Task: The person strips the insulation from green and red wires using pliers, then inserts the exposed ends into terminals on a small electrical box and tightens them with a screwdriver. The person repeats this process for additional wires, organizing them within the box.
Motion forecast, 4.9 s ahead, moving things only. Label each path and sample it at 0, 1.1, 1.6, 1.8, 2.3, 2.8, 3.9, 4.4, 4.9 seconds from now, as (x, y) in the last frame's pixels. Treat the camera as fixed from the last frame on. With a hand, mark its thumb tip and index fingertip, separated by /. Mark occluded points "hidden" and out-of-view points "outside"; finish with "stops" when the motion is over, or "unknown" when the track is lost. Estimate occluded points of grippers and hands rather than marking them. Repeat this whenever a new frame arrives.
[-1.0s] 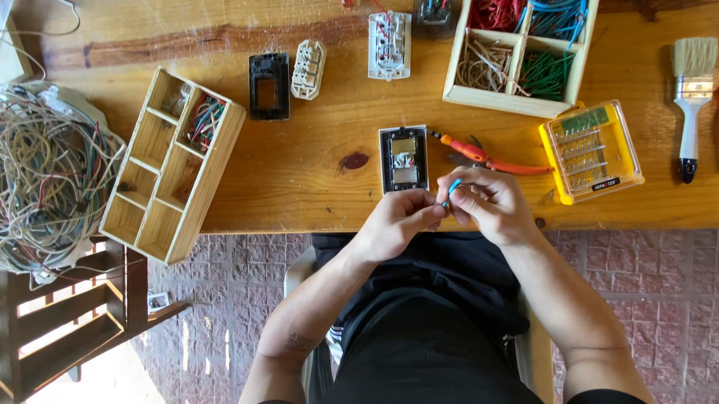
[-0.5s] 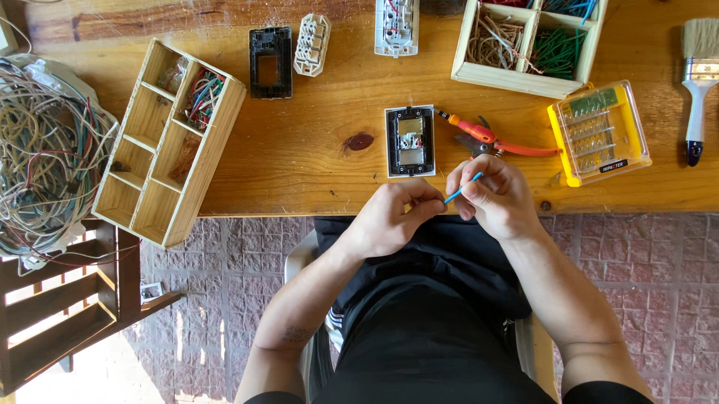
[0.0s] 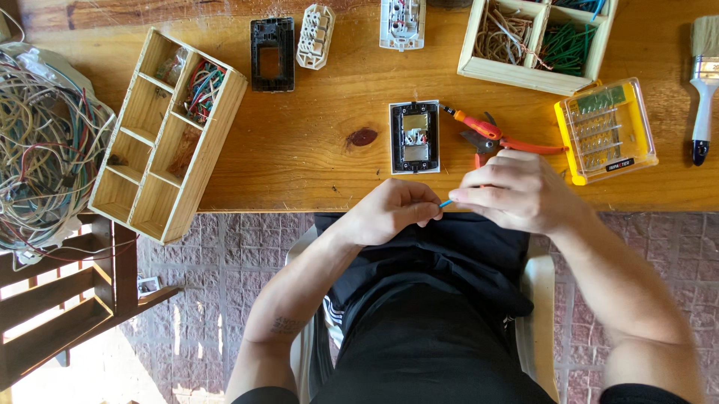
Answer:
short blue wire: (452, 202) (454, 179) (446, 183) (443, 182) (436, 178) (434, 182) (438, 169) (456, 170) (414, 171)
left hand: (437, 208)/(441, 218) (402, 162)/(402, 161) (429, 180)/(429, 183) (432, 185)/(431, 187) (421, 179)/(413, 185) (417, 184)/(415, 187) (425, 168)/(417, 172) (385, 157)/(381, 161) (411, 180)/(408, 177)
right hand: (457, 202)/(458, 199) (458, 177)/(461, 178) (451, 186)/(458, 182) (446, 185)/(453, 181) (450, 165)/(470, 183) (443, 183)/(445, 179) (441, 171)/(447, 159) (457, 176)/(464, 172) (480, 169)/(492, 163)

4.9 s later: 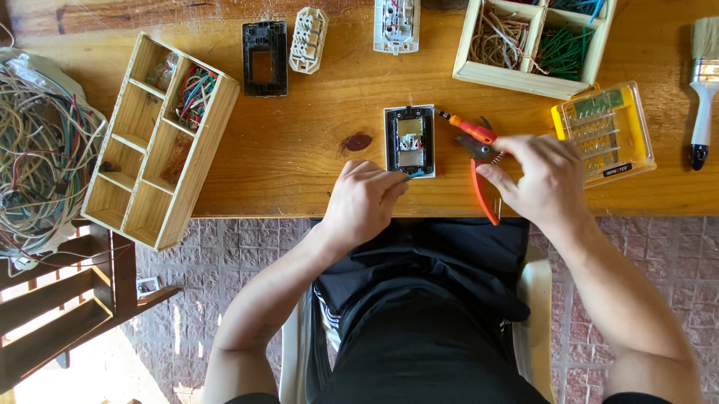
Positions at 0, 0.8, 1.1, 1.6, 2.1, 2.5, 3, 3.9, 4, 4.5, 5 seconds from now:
short blue wire: (409, 177) (415, 170) (422, 175) (424, 178) (422, 179) (422, 179) (425, 171) (425, 171) (427, 169) (429, 168) (413, 145)
orange-handled pliers: (490, 158) (519, 197) (460, 217) (445, 219) (443, 224) (442, 221) (444, 216) (444, 215) (445, 215) (447, 212) (469, 194)
left hand: (405, 187)/(403, 184) (411, 181)/(409, 178) (416, 184)/(417, 175) (421, 186)/(422, 182) (421, 186)/(422, 188) (407, 183)/(411, 180) (422, 182)/(416, 179) (416, 171)/(418, 171) (421, 168)/(416, 177) (416, 171)/(418, 173) (407, 147)/(413, 157)
right hand: (476, 175)/(489, 169) (530, 224)/(515, 214) (466, 243)/(452, 210) (446, 237)/(440, 213) (435, 246)/(439, 215) (436, 237)/(439, 210) (437, 235)/(442, 210) (441, 233)/(442, 211) (442, 232)/(442, 210) (443, 230)/(445, 207) (453, 225)/(474, 186)

